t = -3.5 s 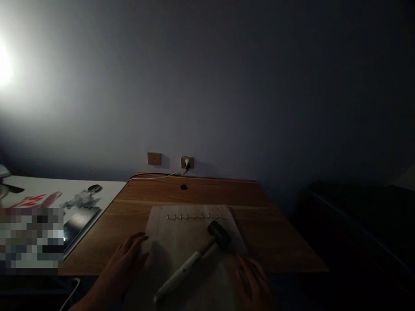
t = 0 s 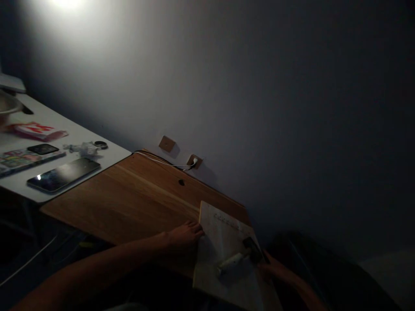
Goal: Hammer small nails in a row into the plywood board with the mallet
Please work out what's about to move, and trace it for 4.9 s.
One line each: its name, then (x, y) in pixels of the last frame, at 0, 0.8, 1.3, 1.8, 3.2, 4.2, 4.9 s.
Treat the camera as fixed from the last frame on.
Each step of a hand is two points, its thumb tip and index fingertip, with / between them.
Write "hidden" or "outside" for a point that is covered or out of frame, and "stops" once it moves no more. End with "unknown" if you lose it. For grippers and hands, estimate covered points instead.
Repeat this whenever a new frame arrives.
rubber mallet with white handle: (239, 257) (239, 258) (216, 254) (181, 245) (170, 246) stops
plywood board: (230, 251) (229, 251) (206, 247) (173, 242) (167, 244) stops
bunch of small nails: (227, 222) (227, 222) (209, 217) (184, 209) (179, 208) stops
left hand: (198, 244)/(202, 239) (198, 247)/(202, 243) (173, 237)/(176, 235) unknown
right hand: (259, 264)/(252, 248) (265, 282)/(270, 274) (243, 291)/(243, 275) (213, 293)/(215, 275) (166, 259)/(172, 239) (200, 216)/(200, 219) (193, 216)/(191, 215)

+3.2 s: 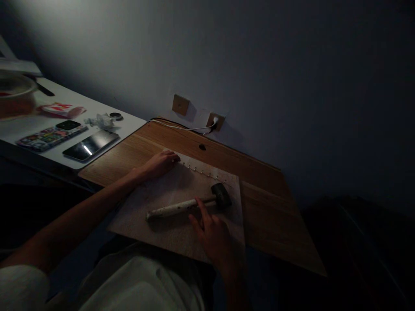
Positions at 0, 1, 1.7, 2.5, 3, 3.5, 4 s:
left hand: (173, 162)/(178, 162) (174, 162)/(180, 160) (174, 162)/(180, 164) (181, 151)/(181, 155) (181, 165)/(184, 166) (188, 149)/(187, 157) (187, 168)/(190, 167)
right hand: (191, 216)/(195, 199) (224, 178)/(224, 181) (217, 179)/(214, 178) (244, 156)/(244, 162) (209, 172)/(213, 173) (219, 156)/(218, 164) (200, 171)/(203, 175)

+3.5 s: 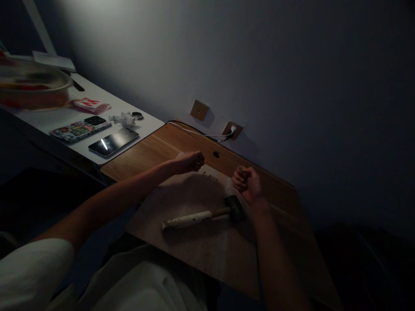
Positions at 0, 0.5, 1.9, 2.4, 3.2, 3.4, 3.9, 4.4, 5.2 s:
rubber mallet with white handle: (207, 215) (207, 215) (207, 215) (207, 215) (207, 215) (207, 215) (207, 215) (193, 198) (173, 180)
plywood board: (204, 213) (204, 213) (204, 213) (204, 213) (204, 213) (204, 213) (204, 213) (189, 197) (171, 179)
bunch of small nails: (211, 176) (212, 175) (204, 176) (200, 174) (208, 193) (208, 194) (205, 195) (191, 180) (169, 164)
left hand: (206, 155)/(203, 164) (202, 174)/(204, 174) (202, 159)/(208, 170) (208, 160)/(208, 170) (211, 200)/(211, 204) (209, 203)/(212, 205) (200, 199)/(211, 198) (155, 170)/(158, 167) (133, 160)/(139, 158)
right hand: (238, 168)/(236, 175) (215, 179)/(217, 183) (210, 163)/(210, 165) (204, 168)/(196, 164) (226, 196)/(221, 189) (241, 218)/(234, 210) (250, 249)/(249, 238) (229, 227)/(231, 221) (211, 221)/(212, 211)

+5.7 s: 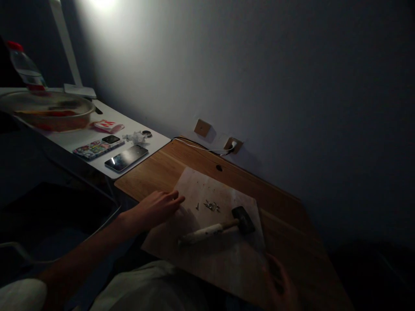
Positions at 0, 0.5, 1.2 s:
rubber mallet with white handle: (219, 228) (227, 235) (263, 262)
plywood board: (213, 225) (221, 230) (221, 230)
bunch of small nails: (211, 206) (223, 212) (223, 212)
left hand: (172, 205)/(182, 201) (210, 213)/(217, 212) (221, 207)/(221, 204)
right hand: (265, 265)/(265, 257) (221, 245)/(217, 234) (262, 273)/(262, 252)

